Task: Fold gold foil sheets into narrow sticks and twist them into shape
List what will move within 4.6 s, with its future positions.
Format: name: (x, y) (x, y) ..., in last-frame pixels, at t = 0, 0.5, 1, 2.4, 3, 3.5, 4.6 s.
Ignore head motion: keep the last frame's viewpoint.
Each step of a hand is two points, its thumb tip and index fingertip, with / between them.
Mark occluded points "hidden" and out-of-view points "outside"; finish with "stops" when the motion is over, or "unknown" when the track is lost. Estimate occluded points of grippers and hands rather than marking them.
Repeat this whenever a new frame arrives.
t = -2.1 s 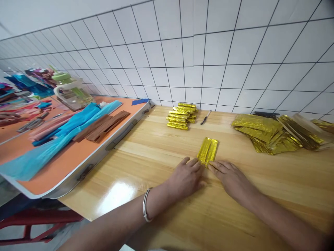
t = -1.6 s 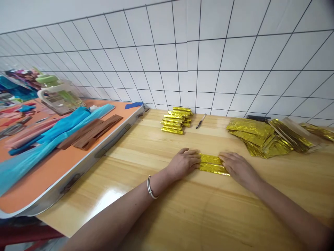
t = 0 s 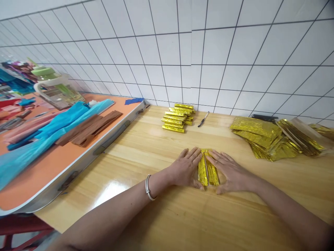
folded gold foil sheet: (207, 169) (207, 167) (207, 165) (206, 162) stops
left hand: (204, 190)/(204, 154) (204, 189)/(205, 154) (205, 193)/(205, 184) (202, 179)/(204, 179) (203, 176)/(202, 176) (205, 178)/(202, 179) (206, 194)/(208, 189)
right hand: (218, 193)/(209, 157) (224, 184)/(212, 182) (222, 184)/(215, 181) (216, 179)/(214, 180) (216, 178)/(216, 180) (215, 177)/(217, 179) (216, 175)/(218, 178)

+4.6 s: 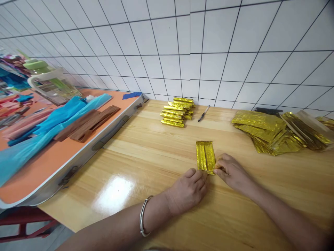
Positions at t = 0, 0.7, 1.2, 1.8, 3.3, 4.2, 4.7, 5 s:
left hand: (206, 189)/(207, 184) (204, 189)/(205, 186) (205, 188)/(210, 182) (206, 186)/(208, 182) (200, 177)/(199, 172) (201, 175)/(200, 176) (199, 175)/(198, 176) (199, 175)/(200, 170)
right hand: (216, 169)/(218, 173) (220, 167)/(221, 169) (217, 169)/(221, 172) (222, 170)/(220, 170) (213, 188)/(205, 172) stops

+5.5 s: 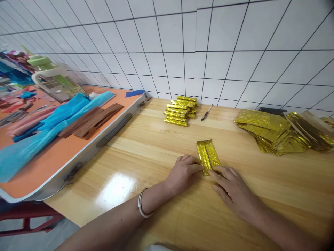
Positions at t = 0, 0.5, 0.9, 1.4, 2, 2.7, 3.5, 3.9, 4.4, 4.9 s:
left hand: (200, 172)/(207, 169) (203, 171)/(206, 168) (203, 174)/(204, 167) (203, 175)/(204, 166) (203, 172)/(204, 166) (203, 173)/(203, 169) (204, 188)/(205, 186) (205, 188)/(213, 178) (206, 187)/(214, 176) (199, 188)/(210, 178)
right hand: (217, 185)/(208, 171) (209, 173)/(208, 174) (209, 172)/(209, 173) (209, 172)/(209, 172) (209, 172)/(209, 172) (209, 172)/(209, 171) (226, 167)/(223, 162) (224, 187)/(218, 173) stops

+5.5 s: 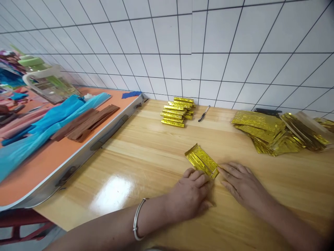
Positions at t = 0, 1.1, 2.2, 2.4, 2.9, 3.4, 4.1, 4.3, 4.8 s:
folded gold foil sheet: (202, 161) (205, 173) (207, 160) (207, 161) (208, 161) (209, 160) (208, 158) stops
left hand: (214, 207)/(217, 184) (191, 180)/(196, 177) (193, 169)/(196, 166) (194, 164)/(196, 165) (194, 164)/(199, 160) (195, 165)/(200, 161) (195, 176)/(202, 158) (195, 168)/(203, 157) (196, 167)/(203, 160)
right hand: (225, 181)/(218, 170) (222, 175)/(216, 162) (223, 168)/(217, 153) (225, 164)/(217, 152) (221, 159)/(216, 152) (222, 159)/(218, 154) (221, 174)/(218, 154) (224, 169)/(218, 153) (224, 167)/(217, 156)

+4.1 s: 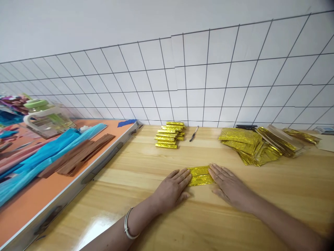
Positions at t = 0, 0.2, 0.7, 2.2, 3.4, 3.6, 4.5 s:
left hand: (189, 196)/(194, 177) (189, 187)/(195, 176) (190, 187)/(195, 178) (188, 184)/(190, 185) (187, 182)/(188, 182) (187, 183)/(189, 185) (186, 180)/(187, 182)
right hand: (214, 190)/(209, 170) (216, 185)/(208, 169) (216, 183)/(208, 172) (218, 182)/(213, 180) (217, 178)/(216, 182) stops

